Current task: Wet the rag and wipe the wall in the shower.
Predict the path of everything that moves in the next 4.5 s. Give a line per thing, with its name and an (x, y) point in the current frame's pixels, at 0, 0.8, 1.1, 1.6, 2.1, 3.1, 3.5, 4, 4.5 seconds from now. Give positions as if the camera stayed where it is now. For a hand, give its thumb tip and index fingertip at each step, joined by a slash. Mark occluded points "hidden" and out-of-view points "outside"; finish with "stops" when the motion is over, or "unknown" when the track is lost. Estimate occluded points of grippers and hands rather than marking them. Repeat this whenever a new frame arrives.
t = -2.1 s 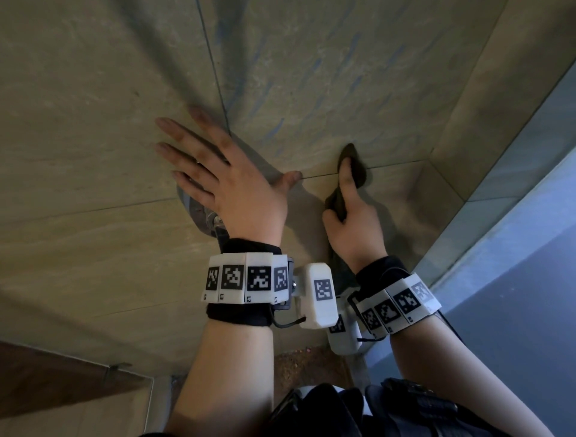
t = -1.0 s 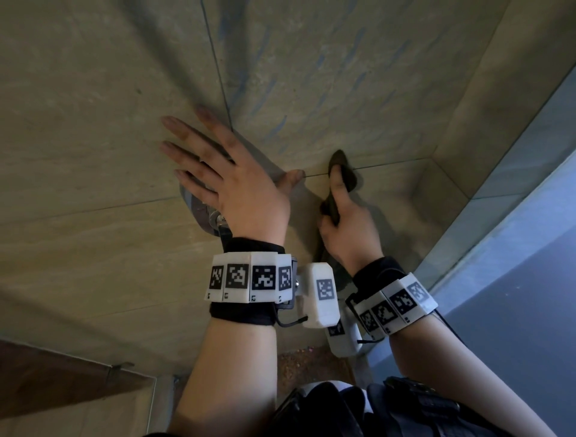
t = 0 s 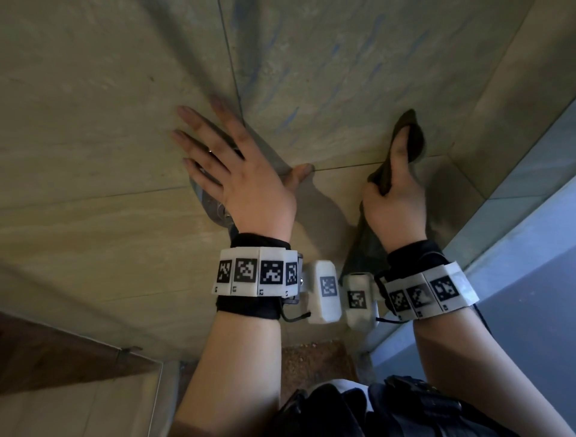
dark green rag: (382, 180) (364, 186) (361, 191) (371, 190) (383, 188) (375, 215) (382, 209) (377, 212) (375, 216)
right hand: (371, 180)/(406, 122) (353, 187)/(390, 127) (351, 194)/(372, 136) (361, 191)/(402, 137) (375, 189)/(430, 142) (385, 188)/(445, 143) (381, 186)/(422, 133) (382, 177)/(430, 124) (382, 184)/(447, 145)

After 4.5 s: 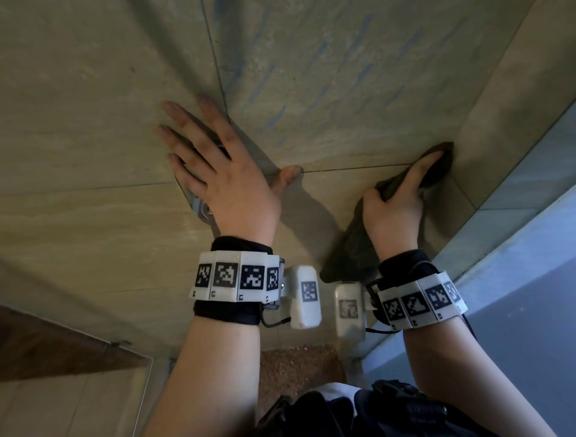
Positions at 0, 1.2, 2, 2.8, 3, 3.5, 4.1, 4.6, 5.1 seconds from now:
dark green rag: (364, 221) (295, 216) (300, 207) (298, 202) (309, 199) (307, 201) (320, 190) (337, 180) (343, 178)
left hand: (305, 165)/(198, 114) (277, 179)/(185, 102) (279, 184)/(188, 103) stops
right hand: (373, 189)/(441, 151) (290, 204)/(289, 147) (300, 187)/(297, 134) (292, 202)/(293, 143) (305, 199)/(302, 141) (301, 202)/(301, 144) (314, 189)/(329, 126) (329, 177)/(354, 108) (334, 175)/(373, 107)

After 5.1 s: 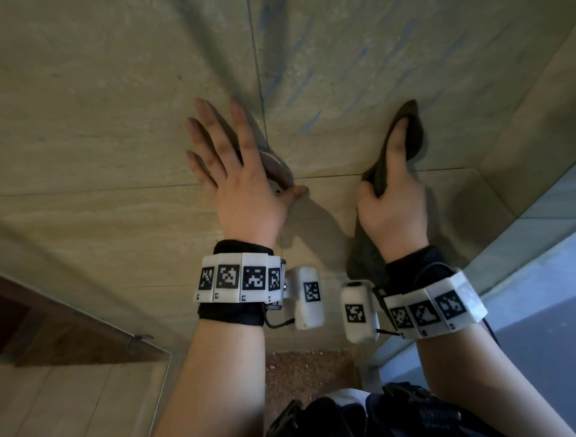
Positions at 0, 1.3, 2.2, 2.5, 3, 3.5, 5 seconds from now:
dark green rag: (373, 183) (369, 202) (382, 199) (379, 186) (402, 180) (382, 196) (366, 200)
right hand: (364, 179)/(408, 112) (367, 189)/(403, 128) (381, 180)/(413, 115) (374, 180)/(420, 113) (396, 175)/(452, 114) (384, 176)/(419, 106) (354, 196)/(376, 126)

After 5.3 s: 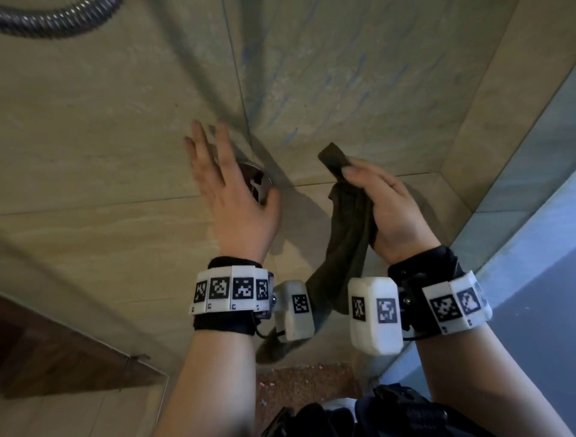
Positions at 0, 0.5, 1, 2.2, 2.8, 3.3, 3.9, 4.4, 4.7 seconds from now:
dark green rag: (347, 234) (363, 233) (308, 211) (316, 217) (286, 202) (288, 212) (291, 212) (276, 197) (274, 193)
left hand: (273, 182)/(217, 129) (321, 178)/(334, 180) (290, 146)/(300, 157) (304, 142)/(326, 129) (283, 164)/(258, 134) (286, 168)/(275, 157) (289, 171)/(273, 151) (279, 185)/(262, 156) (279, 181)/(250, 152)
right hand: (345, 172)/(331, 163) (357, 166)/(336, 166) (334, 197)/(333, 202) (334, 179)/(333, 150) (361, 175)/(431, 148) (344, 178)/(406, 148) (347, 179)/(397, 163) stops

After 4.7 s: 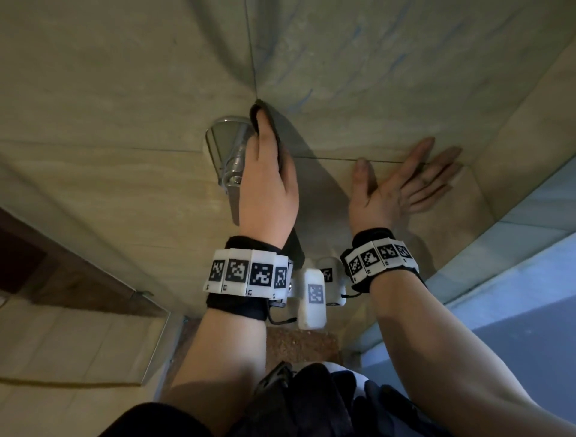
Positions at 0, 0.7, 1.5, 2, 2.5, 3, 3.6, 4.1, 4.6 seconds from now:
dark green rag: (277, 162) (278, 150) (297, 143) (307, 135) (311, 135) (313, 131) (300, 128) (315, 123) (323, 129)
left hand: (284, 150)/(257, 111) (295, 159)/(278, 114) (303, 164)/(305, 118) (316, 153)/(311, 102) (322, 155)/(318, 106) (320, 151)/(325, 102) (312, 148)/(305, 98) (324, 147)/(325, 98) (327, 152)/(337, 104)
right hand: (362, 157)/(423, 146) (363, 159)/(425, 148) (363, 159)/(428, 145) (364, 158)/(426, 146) (363, 158)/(427, 146) (365, 159)/(427, 145) (364, 159)/(425, 146) (366, 160)/(425, 147) (399, 144)/(452, 124)

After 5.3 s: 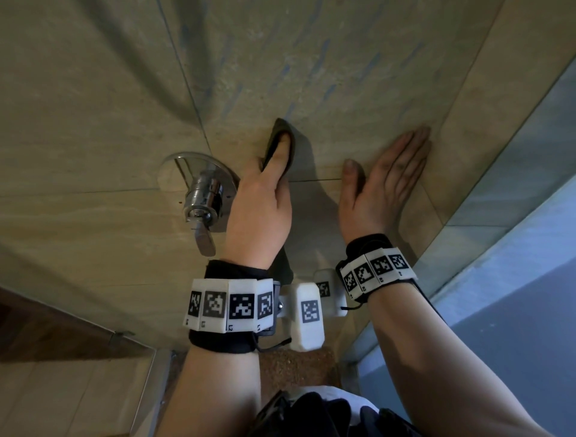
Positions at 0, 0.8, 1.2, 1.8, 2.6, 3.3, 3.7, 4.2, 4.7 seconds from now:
dark green rag: (275, 155) (272, 157) (278, 135) (283, 144) (323, 106) (264, 139) (238, 154) (216, 140) (231, 136)
left hand: (284, 174)/(285, 130) (279, 180)/(279, 137) (286, 161)/(287, 111) (289, 169)/(292, 119) (321, 144)/(331, 87) (273, 167)/(269, 117) (254, 174)/(228, 129) (237, 163)/(208, 114) (251, 161)/(229, 105)

